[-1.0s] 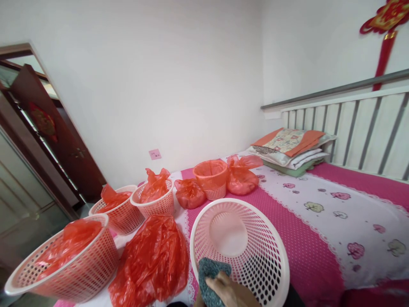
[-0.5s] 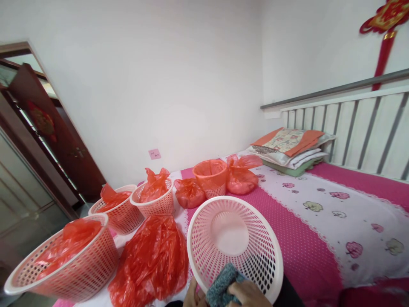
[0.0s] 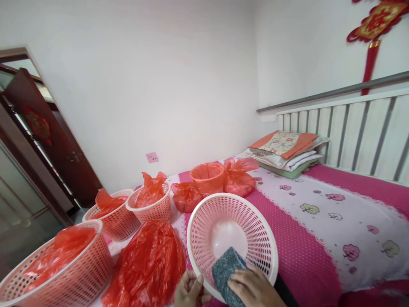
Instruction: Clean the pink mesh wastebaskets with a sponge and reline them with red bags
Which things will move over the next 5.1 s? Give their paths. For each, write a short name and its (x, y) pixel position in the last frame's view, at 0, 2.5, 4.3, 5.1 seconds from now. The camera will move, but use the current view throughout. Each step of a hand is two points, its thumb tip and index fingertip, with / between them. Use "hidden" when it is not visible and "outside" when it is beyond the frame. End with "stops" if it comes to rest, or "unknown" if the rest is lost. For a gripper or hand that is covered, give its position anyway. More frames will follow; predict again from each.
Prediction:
pink mesh wastebasket: (231, 243) (226, 220) hidden hidden
gray-green speckled sponge: (229, 273) (225, 247) (199, 218) (201, 239)
left hand: (201, 272)/(200, 279) (193, 260)/(195, 257) unknown
right hand: (241, 293)/(228, 283) (229, 252)/(221, 248) (201, 232)/(190, 220) (218, 264)/(197, 239)

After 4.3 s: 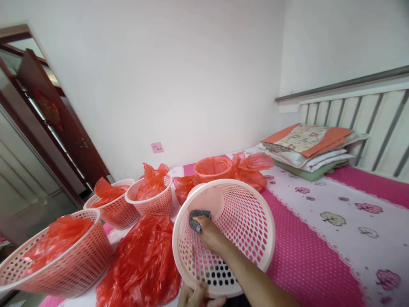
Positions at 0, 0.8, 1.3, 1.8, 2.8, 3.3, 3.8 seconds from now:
gray-green speckled sponge: (199, 219) (200, 246) (207, 260) (212, 267) (210, 203) (205, 210) (198, 221)
right hand: (201, 235)/(190, 220) (217, 278)/(194, 246) (226, 286)/(201, 262) (234, 296)/(212, 266) (211, 208)/(207, 205) (197, 214)/(193, 209) (194, 227)/(187, 216)

